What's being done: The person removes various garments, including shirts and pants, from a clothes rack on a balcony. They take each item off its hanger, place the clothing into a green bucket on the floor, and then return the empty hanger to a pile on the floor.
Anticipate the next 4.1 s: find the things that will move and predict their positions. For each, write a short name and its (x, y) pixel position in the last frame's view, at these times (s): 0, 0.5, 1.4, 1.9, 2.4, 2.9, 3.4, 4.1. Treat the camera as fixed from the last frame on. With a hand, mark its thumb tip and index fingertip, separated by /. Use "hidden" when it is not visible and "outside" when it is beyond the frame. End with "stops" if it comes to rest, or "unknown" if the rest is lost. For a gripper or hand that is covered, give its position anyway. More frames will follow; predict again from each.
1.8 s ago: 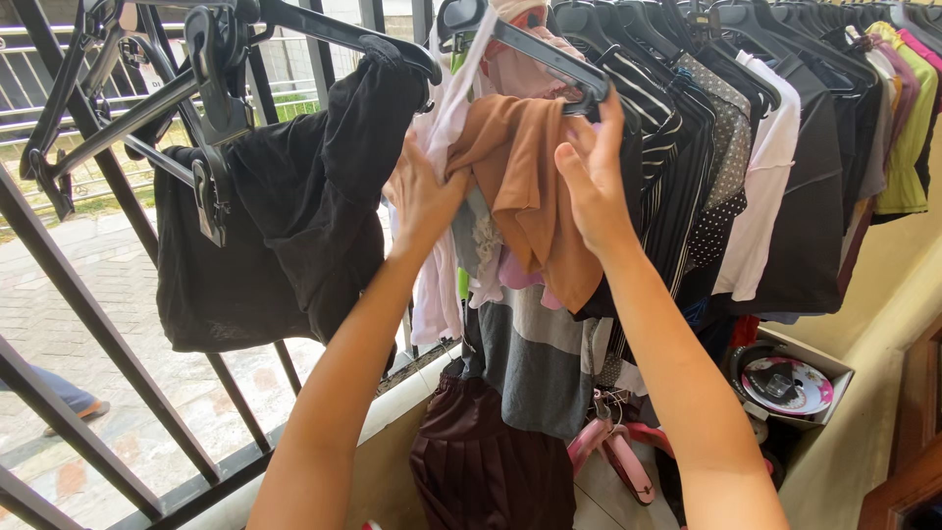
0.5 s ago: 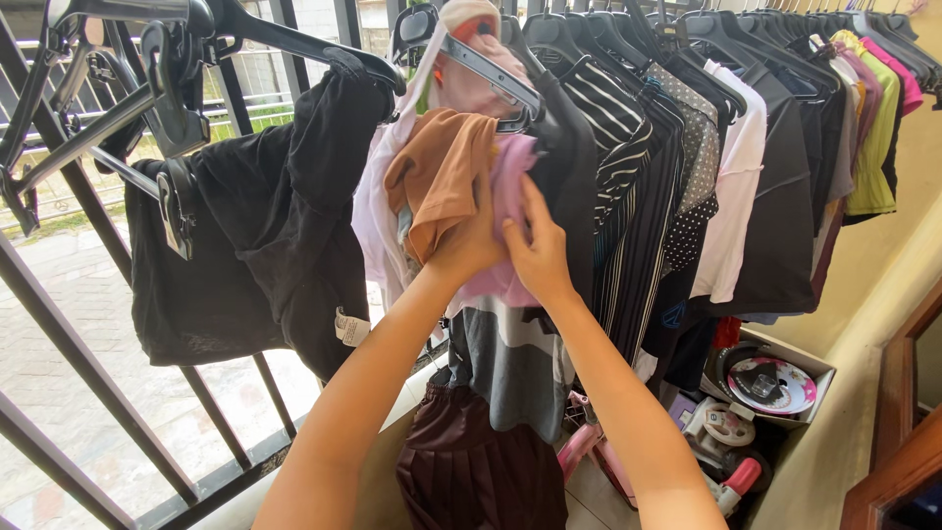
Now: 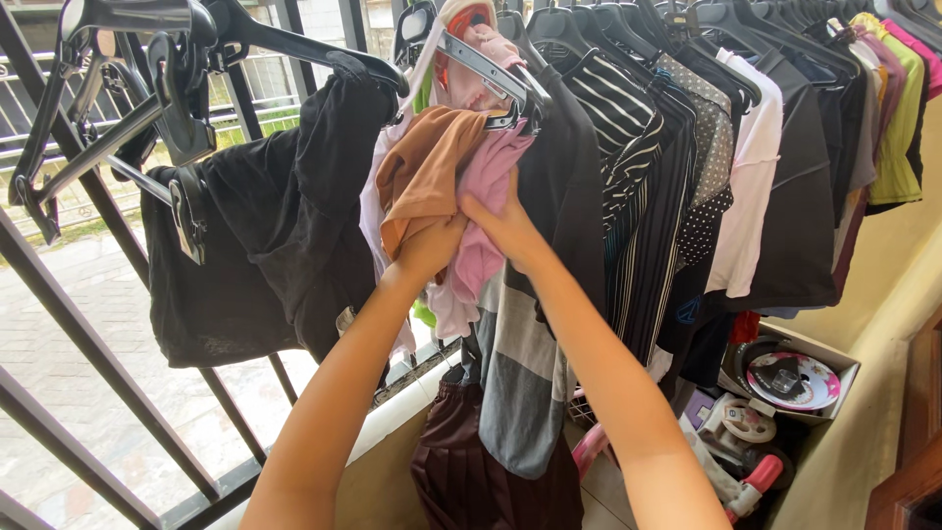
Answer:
black T-shirt with wide gray bands: (537, 287) (537, 287) (577, 262) (570, 302) (564, 423) outside outside outside
black plastic clip hanger: (515, 37) (515, 37) (527, 27) (589, 73) (626, 213) (520, 409) (400, 522) outside
left hand: (462, 214)/(461, 205) (476, 226)/(474, 189) (510, 228)/(521, 185) (513, 244)/(526, 198) (534, 321)/(541, 269) (492, 423)/(487, 364) (377, 523)/(379, 495) outside
right hand: (464, 194)/(500, 145) (570, 149)/(568, 141) (604, 73)/(601, 50) (686, 171)/(689, 142) (732, 366)/(741, 332) outside/(671, 525) outside outside/(476, 522)

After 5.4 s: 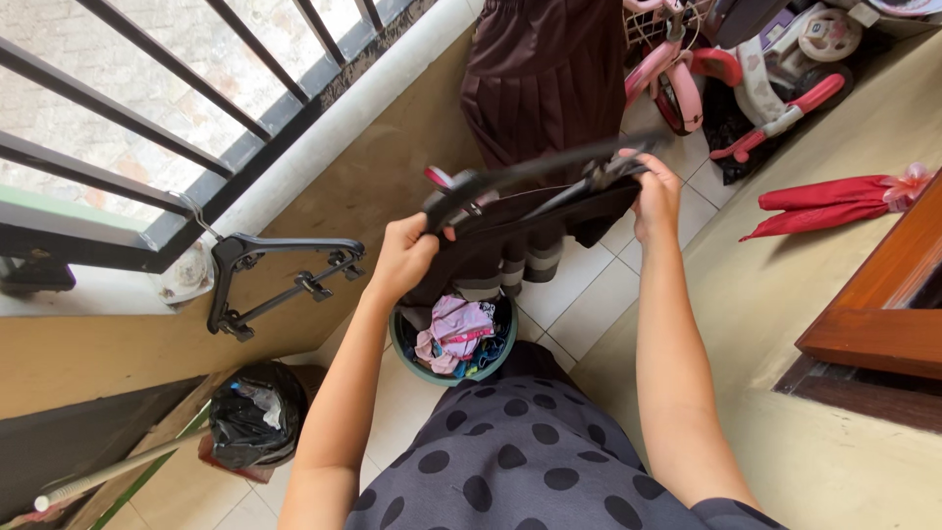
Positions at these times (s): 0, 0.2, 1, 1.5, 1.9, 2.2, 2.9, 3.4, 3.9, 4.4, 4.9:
black T-shirt with wide gray bands: (515, 243) (493, 249) (445, 291) (453, 307) (455, 310) (446, 305) (450, 316) stops
black plastic clip hanger: (468, 191) (448, 171) (568, 206) (606, 204) (598, 212) (604, 210) (463, 203) (288, 244) (244, 236) stops
left hand: (432, 242)/(448, 235) (436, 242)/(451, 228) (414, 268)/(419, 262) (446, 296)/(452, 292) (438, 326)/(440, 323) (460, 348)/(446, 324) (374, 321)/(352, 309) (317, 367)/(284, 367) (305, 362)/(273, 357) (295, 332)/(264, 320) (321, 262)/(290, 238)
right hand: (632, 169)/(623, 157) (596, 208)/(589, 190) (564, 228)/(588, 227) (601, 224)/(601, 249) (595, 232)/(596, 257) (599, 236)/(600, 255) (484, 228)/(497, 221) (344, 243)/(312, 218) (286, 225)/(260, 207) (311, 235)/(278, 214) (376, 231)/(357, 189)

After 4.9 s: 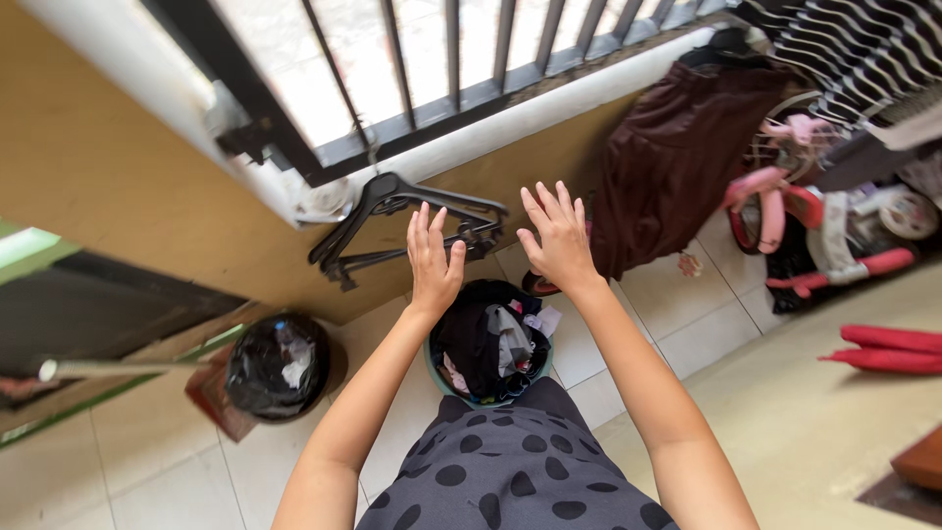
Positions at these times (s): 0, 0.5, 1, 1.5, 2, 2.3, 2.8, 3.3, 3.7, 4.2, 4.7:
black top with thin white stripes: (868, 59) (868, 59) (868, 59) (868, 59) (868, 59) (868, 59) outside outside (908, 136) (830, 220) (729, 298)
left hand: (460, 242)/(443, 210) (617, 212)/(619, 169) (791, 179)/(817, 131) outside outside outside outside outside outside outside (848, 177)/(856, 144)
right hand: (520, 233)/(523, 190) (673, 234)/(703, 195) (877, 198)/(927, 170) outside outside outside outside outside outside outside outside

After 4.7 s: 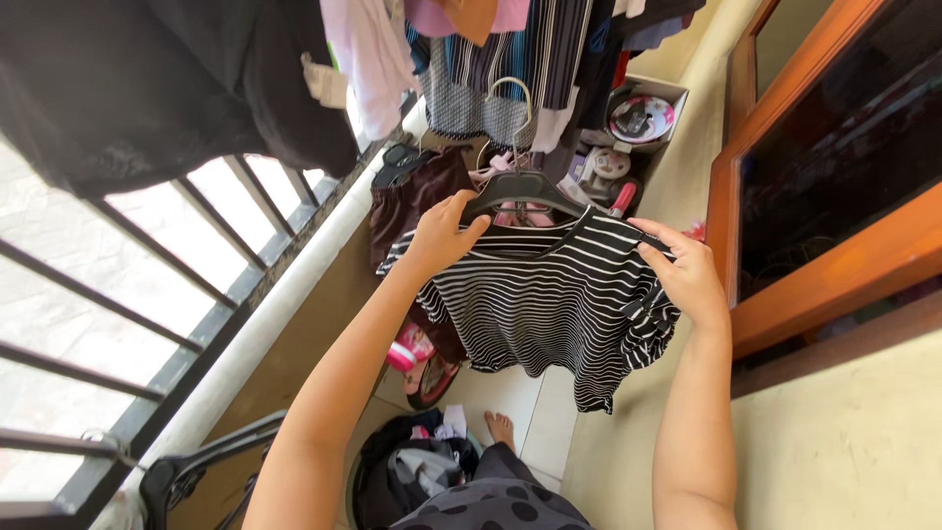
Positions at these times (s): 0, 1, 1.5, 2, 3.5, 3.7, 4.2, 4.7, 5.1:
black top with thin white stripes: (537, 302) (489, 413) (460, 415) (438, 453) (422, 473) (448, 443) (437, 455) (430, 462) (430, 462)
black plastic clip hanger: (518, 188) (477, 383) (440, 414) (399, 419) (516, 339) (536, 341) (544, 353) (472, 357) (302, 403)
left hand: (486, 219)/(475, 194) (452, 416)/(436, 423) (420, 458)/(416, 441) (390, 478)/(397, 471) (433, 473)/(434, 466) (420, 471)/(424, 467) (420, 510)/(409, 501) (390, 528)/(373, 512) outside
right hand: (639, 243)/(635, 220) (498, 373)/(539, 311) (549, 331)/(537, 319) (501, 351)/(494, 351) (539, 383)/(543, 409) (552, 387)/(555, 412) (567, 403)/(570, 427) (496, 395)/(510, 405) (363, 415)/(373, 406)

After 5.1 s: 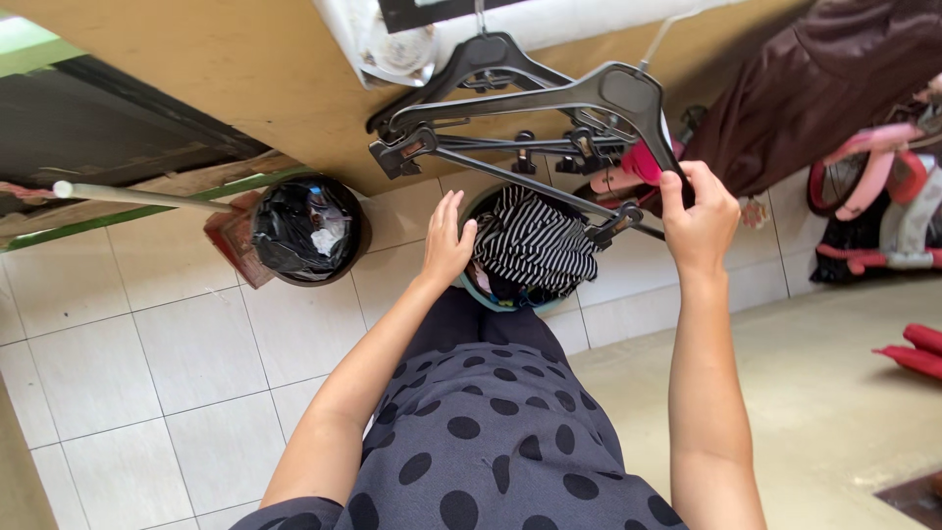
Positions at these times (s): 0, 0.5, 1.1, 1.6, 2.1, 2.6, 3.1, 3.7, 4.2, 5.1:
black plastic clip hanger: (626, 93) (504, 20) (467, 36) (471, 58) stops
left hand: (471, 223)/(458, 193) (424, 206)/(407, 170) (442, 161)/(432, 117) (532, 148)/(537, 96) (677, 179)/(704, 127) (841, 173)/(873, 113) outside outside outside unknown
right hand: (667, 168)/(676, 171) (575, 55)/(594, 47) (558, 83)/(564, 52) (633, 166)/(665, 115) (787, 255)/(842, 223) outside outside outside outside unknown

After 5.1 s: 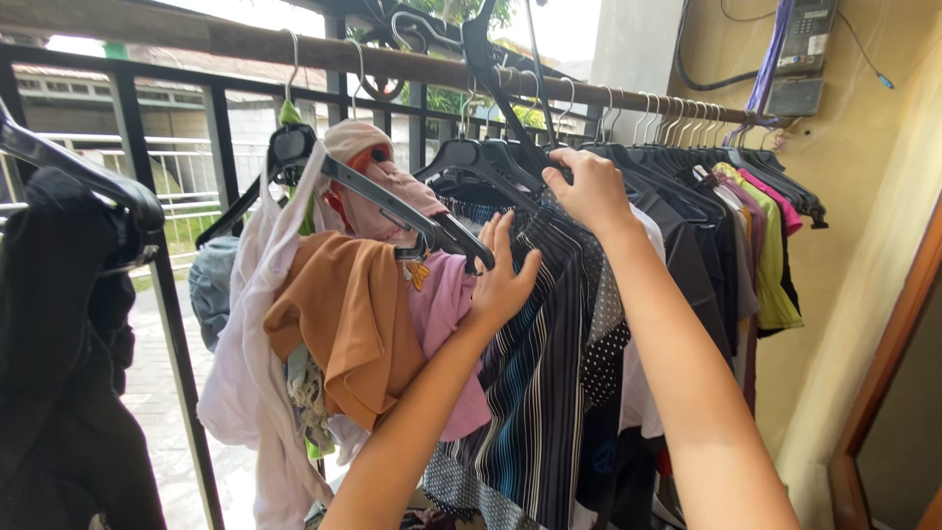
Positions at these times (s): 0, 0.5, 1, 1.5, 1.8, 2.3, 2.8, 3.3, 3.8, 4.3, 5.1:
black plastic clip hanger: (478, 41) (466, 29) (606, 18) (752, 81) (732, 130) (628, 248) (445, 325) outside outside outside hidden
left hand: (537, 255)/(507, 213) (538, 264)/(516, 218) (547, 270)/(522, 218) (574, 322)/(552, 256) (568, 382)/(548, 300) (373, 488)/(313, 396) outside outside outside unknown
right hand: (545, 171)/(553, 152) (527, 143)/(540, 136) (631, 120)/(631, 135) (730, 225)/(696, 233) (697, 304)/(661, 312) (596, 444)/(559, 448) (454, 521)/outside outside outside outside outside

